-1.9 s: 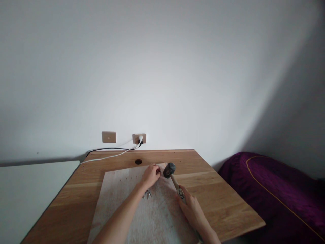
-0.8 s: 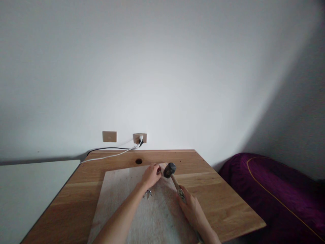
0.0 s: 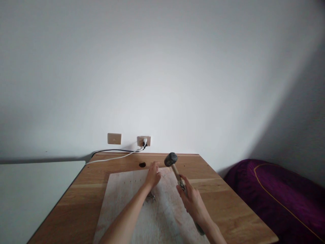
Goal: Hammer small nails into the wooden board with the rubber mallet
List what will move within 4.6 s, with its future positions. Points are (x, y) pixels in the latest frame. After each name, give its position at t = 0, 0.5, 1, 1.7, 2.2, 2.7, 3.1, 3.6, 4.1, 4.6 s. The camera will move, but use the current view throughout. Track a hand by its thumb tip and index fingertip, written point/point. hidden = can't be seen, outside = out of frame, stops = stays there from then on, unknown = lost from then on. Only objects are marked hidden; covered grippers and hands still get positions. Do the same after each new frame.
rubber mallet with wooden handle: (178, 176) (180, 180) (180, 186) (180, 186) (180, 186) (180, 186) (180, 184) (177, 181) (180, 187) (180, 187)
left hand: (157, 174)/(160, 165) (162, 176)/(165, 173) (165, 176)/(167, 176) (165, 175)/(165, 176) (164, 175)/(166, 177) (165, 175)/(165, 177) (165, 177)/(165, 175) (166, 180)/(164, 170) (164, 176)/(165, 176) (164, 176)/(165, 177)
right hand: (178, 184)/(177, 176) (182, 191)/(180, 183) (183, 197)/(180, 189) (183, 197)/(180, 189) (183, 197)/(180, 188) (183, 197)/(180, 188) (183, 193)/(180, 186) (181, 188)/(177, 180) (185, 199)/(180, 190) (184, 200)/(181, 190)

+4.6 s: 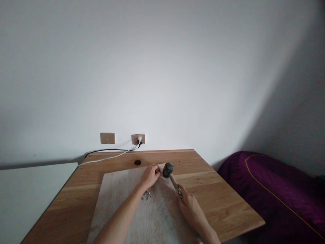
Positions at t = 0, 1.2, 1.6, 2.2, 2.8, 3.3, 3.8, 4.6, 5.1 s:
rubber mallet with wooden handle: (174, 182) (173, 175) (176, 182) (175, 184) (175, 177) (176, 180) (175, 184) (173, 178) (175, 184)
left hand: (159, 172)/(160, 174) (155, 168)/(158, 166) (157, 172)/(160, 172) (157, 173)/(161, 171) (156, 174)/(160, 168) stops
right hand: (178, 195)/(175, 186) (174, 184)/(172, 175) (180, 192)/(176, 183) (180, 195)/(176, 188) (178, 187)/(175, 181) (180, 191)/(175, 185) (180, 196)/(176, 190) (177, 188)/(174, 182) (179, 196)/(176, 189)

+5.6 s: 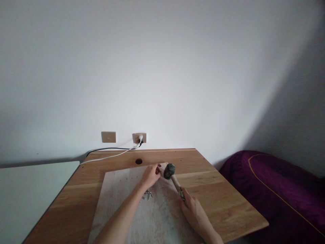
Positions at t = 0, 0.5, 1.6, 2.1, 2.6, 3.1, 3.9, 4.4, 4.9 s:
small metal nail: hidden hidden hidden hidden (153, 191) (153, 169) stops
left hand: (158, 173)/(161, 168) (159, 173)/(162, 169) (160, 173)/(161, 168) (149, 197)/(153, 194) (149, 193)/(151, 195) (153, 171)/(154, 171) stops

